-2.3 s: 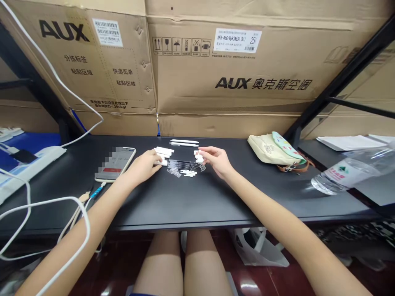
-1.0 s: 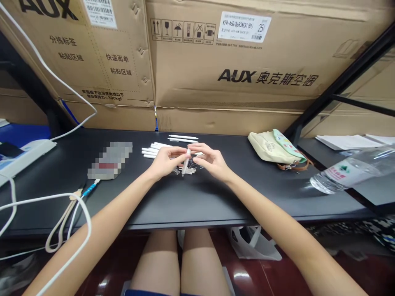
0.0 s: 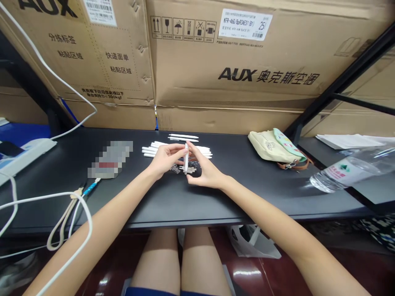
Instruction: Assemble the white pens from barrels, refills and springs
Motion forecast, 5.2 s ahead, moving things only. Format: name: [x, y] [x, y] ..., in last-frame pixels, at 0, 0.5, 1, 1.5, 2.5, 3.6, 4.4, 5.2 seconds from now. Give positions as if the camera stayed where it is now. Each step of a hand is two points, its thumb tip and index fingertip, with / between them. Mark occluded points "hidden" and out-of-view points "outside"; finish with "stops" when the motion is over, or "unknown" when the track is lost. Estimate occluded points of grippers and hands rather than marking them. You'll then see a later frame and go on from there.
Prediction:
white pen barrel: [186, 160] [186, 159] [176, 152] [174, 152] [184, 169] [187, 166] [190, 176] [190, 176]
thin pen refill: hidden hidden hidden [185, 153] [197, 154] [193, 147] [200, 158] [199, 157]
left hand: [192, 151]/[191, 148] [192, 151]/[191, 148] [180, 143]/[180, 142] [179, 142]/[179, 142] [196, 162]/[195, 162] [195, 159]/[193, 152] [199, 169]/[201, 164] [198, 169]/[199, 163]
right hand: [188, 176]/[185, 140] [188, 177]/[185, 140] [191, 152]/[190, 155] [188, 151]/[189, 153] [201, 145]/[201, 148] [209, 171]/[203, 172] [205, 159]/[201, 160] [200, 152]/[202, 147]

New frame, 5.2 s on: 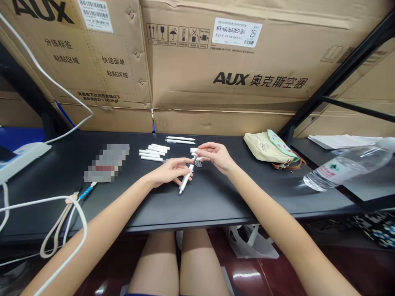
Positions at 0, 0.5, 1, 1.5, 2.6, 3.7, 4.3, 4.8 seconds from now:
white pen barrel: [186, 178] [181, 166] [182, 166] [183, 173] [184, 177] [187, 166] stops
thin pen refill: [195, 160] [185, 147] [185, 147] [192, 151] [196, 159] hidden hidden hidden
white pen tip section: hidden [196, 150] [195, 149] [209, 138] [202, 150] [201, 159] stops
left hand: [195, 171]/[196, 165] [187, 159]/[187, 150] [187, 159]/[187, 150] [191, 166]/[192, 158] [193, 169]/[195, 165] stops
right hand: [197, 154]/[198, 150] [198, 145]/[200, 144] [196, 151]/[196, 150] [209, 139]/[210, 139] [198, 151]/[199, 154] [204, 155]/[207, 161] [204, 160]/[205, 160] [203, 156]/[208, 163]

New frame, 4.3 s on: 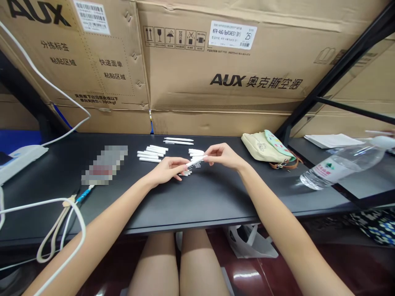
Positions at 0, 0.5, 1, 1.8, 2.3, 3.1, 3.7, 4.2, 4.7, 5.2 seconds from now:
white pen barrel: [185, 167] [185, 167] [185, 166] [166, 148] [168, 152] [167, 151] [165, 150] [172, 143] stops
white pen tip section: [200, 159] [199, 159] [199, 159] [182, 158] [181, 163] [180, 162] [181, 161] [187, 143] [186, 146] [186, 147]
left hand: [191, 168]/[193, 165] [191, 169]/[193, 166] [191, 168]/[193, 166] [166, 144]/[158, 141] [162, 144]/[158, 144] [161, 143]/[155, 143] [160, 142]/[153, 142] [146, 138]/[148, 141] [159, 146]/[157, 145] [170, 178]/[172, 177]
right hand: [202, 161]/[203, 161] [201, 157]/[207, 164] [200, 160]/[202, 162] [185, 161]/[187, 166] [182, 165]/[182, 169] [182, 165]/[183, 169] [183, 165]/[184, 168] [192, 142]/[195, 145] [190, 145]/[190, 146] [184, 178]/[186, 178]

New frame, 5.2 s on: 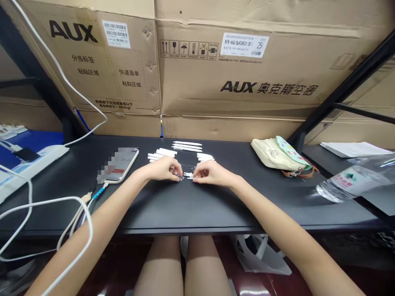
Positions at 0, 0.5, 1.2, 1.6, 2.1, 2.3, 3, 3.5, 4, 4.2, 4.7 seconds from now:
small white pen clicker: [191, 176] [192, 178] [191, 164] [192, 167] [191, 164] [191, 163] [190, 164] [190, 163] [191, 163] [192, 163] [198, 156]
left hand: [180, 181]/[182, 179] [185, 181]/[184, 181] [188, 165]/[188, 165] [193, 170]/[191, 170] [192, 168]/[183, 164] [192, 167]/[181, 164] [193, 168]/[181, 163] [193, 167]/[176, 164] [192, 165]/[174, 165] [193, 165]/[177, 164] [167, 165]/[168, 165]
right hand: [194, 181]/[195, 181] [197, 181]/[197, 182] [194, 166]/[195, 168] [194, 167]/[194, 168] [194, 163]/[191, 163] [193, 163]/[191, 162] [193, 163]/[192, 162] [191, 164]/[190, 162] [191, 164]/[192, 162] [191, 164]/[191, 162] [199, 154]/[199, 154]

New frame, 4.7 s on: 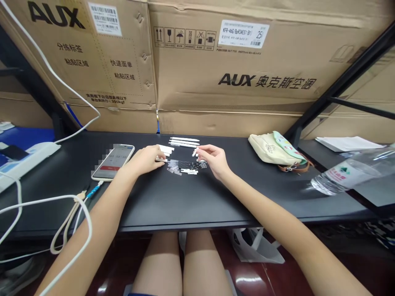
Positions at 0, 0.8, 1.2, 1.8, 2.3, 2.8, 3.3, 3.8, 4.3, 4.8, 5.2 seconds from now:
white pen barrel: [159, 160] [176, 157] [189, 167] [185, 163] stops
left hand: [163, 162]/[164, 162] [181, 147]/[178, 149] [193, 163]/[191, 161] [188, 154]/[186, 152] stops
right hand: [196, 150]/[197, 150] [199, 148]/[199, 147] [195, 153]/[194, 153] [185, 183]/[181, 148] [186, 181]/[182, 145] [186, 177]/[184, 145] [185, 180]/[183, 145] stops

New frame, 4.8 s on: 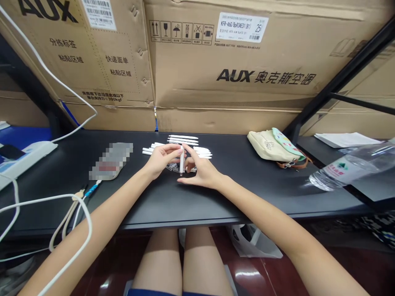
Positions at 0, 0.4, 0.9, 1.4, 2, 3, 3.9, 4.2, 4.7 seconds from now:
white pen barrel: [182, 160] [182, 160] [181, 160] [179, 161] [180, 159] [180, 161] [181, 169] stops
left hand: [185, 151]/[183, 149] [185, 152]/[184, 150] [184, 151]/[182, 149] [181, 152]/[179, 150] [181, 152]/[179, 145] [182, 153]/[182, 148] [187, 158]/[178, 159] [187, 160]/[179, 161] [186, 158]/[177, 158]
right hand: [182, 178]/[181, 144] [182, 178]/[182, 145] [182, 177]/[184, 144] [182, 179]/[184, 148] [182, 176]/[178, 156] [182, 179]/[177, 163] [179, 188]/[196, 185] [178, 193]/[194, 189] [177, 199]/[195, 189]

